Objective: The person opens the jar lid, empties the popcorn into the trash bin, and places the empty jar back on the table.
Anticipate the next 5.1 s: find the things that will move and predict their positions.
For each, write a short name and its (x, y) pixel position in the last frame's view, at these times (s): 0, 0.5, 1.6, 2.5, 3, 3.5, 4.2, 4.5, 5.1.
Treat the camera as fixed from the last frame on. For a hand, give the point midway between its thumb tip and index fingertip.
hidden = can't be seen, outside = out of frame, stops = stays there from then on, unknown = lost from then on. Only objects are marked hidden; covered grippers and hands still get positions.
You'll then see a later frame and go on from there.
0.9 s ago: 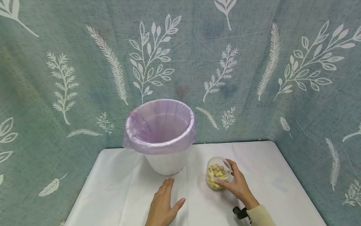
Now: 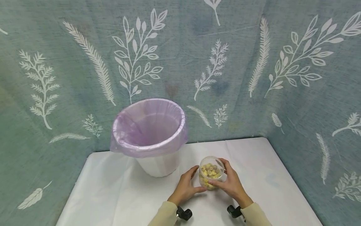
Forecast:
clear plastic jar: (210, 174) (210, 175) (197, 188) (198, 189) (199, 196) (195, 187) (197, 196) (198, 200) (197, 191)
clear round jar lid: (212, 168) (211, 169) (201, 178) (202, 180) (204, 187) (198, 177) (201, 186) (201, 191) (200, 182)
yellow popcorn: (210, 175) (208, 176) (194, 190) (195, 193) (196, 199) (192, 191) (194, 199) (195, 203) (194, 195)
left hand: (196, 176) (199, 175) (188, 187) (188, 190) (188, 195) (185, 187) (186, 196) (186, 199) (187, 192)
right hand: (206, 168) (206, 169) (196, 177) (194, 178) (196, 184) (199, 175) (198, 183) (198, 184) (196, 179)

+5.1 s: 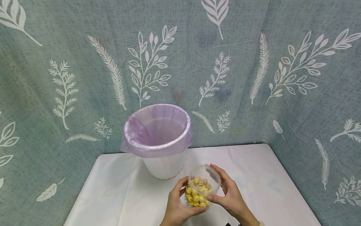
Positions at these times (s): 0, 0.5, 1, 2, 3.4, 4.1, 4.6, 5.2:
clear plastic jar: (201, 189) (202, 193) (203, 197) (201, 191) (202, 192) (201, 192) (202, 192) (202, 196)
clear round jar lid: (204, 180) (206, 184) (205, 189) (205, 181) (205, 182) (203, 182) (206, 184) (204, 187)
yellow popcorn: (199, 192) (200, 197) (201, 201) (199, 195) (200, 195) (199, 196) (200, 197) (200, 199)
left hand: (192, 189) (193, 193) (192, 197) (192, 191) (193, 192) (192, 193) (193, 193) (192, 196)

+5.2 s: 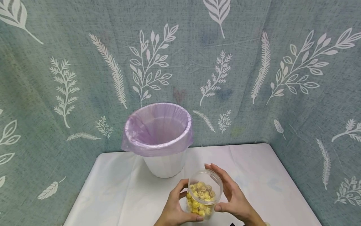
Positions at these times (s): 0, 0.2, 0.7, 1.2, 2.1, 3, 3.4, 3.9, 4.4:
clear plastic jar: (202, 195) (200, 189) (203, 195) (202, 196) (204, 199) (204, 205) (201, 205) (198, 206) (195, 205)
clear round jar lid: (205, 186) (205, 180) (207, 186) (205, 188) (207, 190) (214, 188) (223, 179) (231, 177) (232, 184)
yellow popcorn: (201, 198) (198, 193) (201, 200) (201, 199) (202, 202) (202, 208) (200, 208) (197, 209) (194, 208)
left hand: (193, 195) (192, 190) (193, 196) (192, 196) (193, 198) (191, 200) (189, 202) (186, 203) (184, 202)
right hand: (204, 180) (202, 178) (202, 182) (204, 181) (203, 184) (209, 182) (217, 176) (225, 174) (226, 180)

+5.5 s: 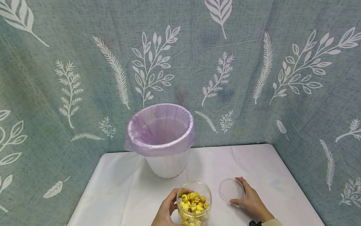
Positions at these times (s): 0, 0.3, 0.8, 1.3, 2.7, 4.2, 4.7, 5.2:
clear plastic jar: (194, 205) (193, 205) (191, 204) (186, 204) (155, 189) (128, 113) (135, 108) (139, 110)
yellow popcorn: (193, 208) (192, 208) (190, 207) (186, 207) (155, 193) (124, 115) (131, 111) (135, 112)
left hand: (183, 201) (182, 201) (180, 201) (176, 200) (144, 189) (120, 115) (125, 111) (128, 111)
right hand: (225, 187) (226, 190) (227, 188) (215, 149) (179, 122) stops

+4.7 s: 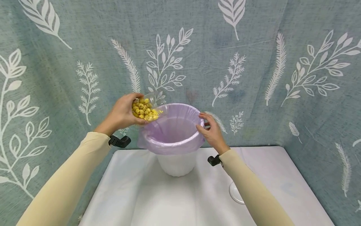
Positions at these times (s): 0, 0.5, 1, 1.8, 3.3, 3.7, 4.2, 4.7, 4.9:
clear plastic jar: (148, 107) (152, 108) (153, 109) (155, 110) stops
yellow popcorn: (145, 110) (148, 110) (152, 112) (153, 113) (153, 112) (153, 113) (155, 114) stops
left hand: (139, 109) (142, 110) (145, 110) (146, 110) stops

